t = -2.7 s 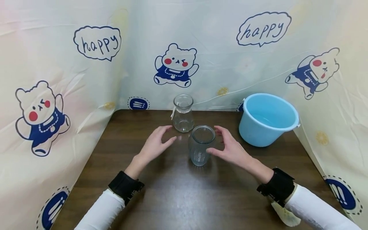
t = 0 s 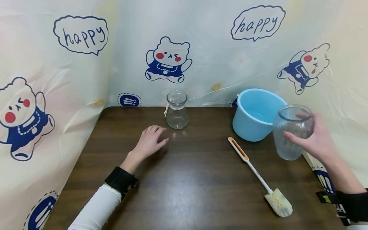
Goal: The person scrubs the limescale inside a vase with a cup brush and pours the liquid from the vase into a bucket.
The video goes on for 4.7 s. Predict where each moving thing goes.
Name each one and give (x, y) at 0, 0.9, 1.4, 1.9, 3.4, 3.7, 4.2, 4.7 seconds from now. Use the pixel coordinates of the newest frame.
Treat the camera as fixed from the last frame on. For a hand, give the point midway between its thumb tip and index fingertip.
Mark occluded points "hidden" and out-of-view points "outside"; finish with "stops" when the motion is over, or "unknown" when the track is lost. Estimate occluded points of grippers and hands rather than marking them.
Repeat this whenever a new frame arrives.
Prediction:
tall ribbed clear glass vase: (292, 132) (292, 97) (294, 95) (296, 94) (284, 98) (287, 103) (253, 117) (224, 122)
right hand: (289, 120) (285, 94) (270, 96) (268, 101) (276, 97) (283, 95) (251, 110) (222, 114)

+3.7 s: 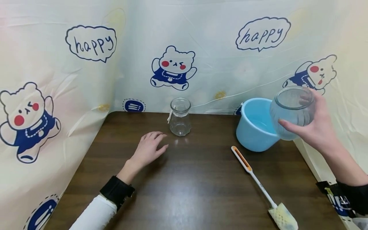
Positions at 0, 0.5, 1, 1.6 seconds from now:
tall ribbed clear glass vase: (292, 114) (256, 127) (227, 130) (216, 122)
right hand: (287, 105) (254, 120) (225, 122) (214, 114)

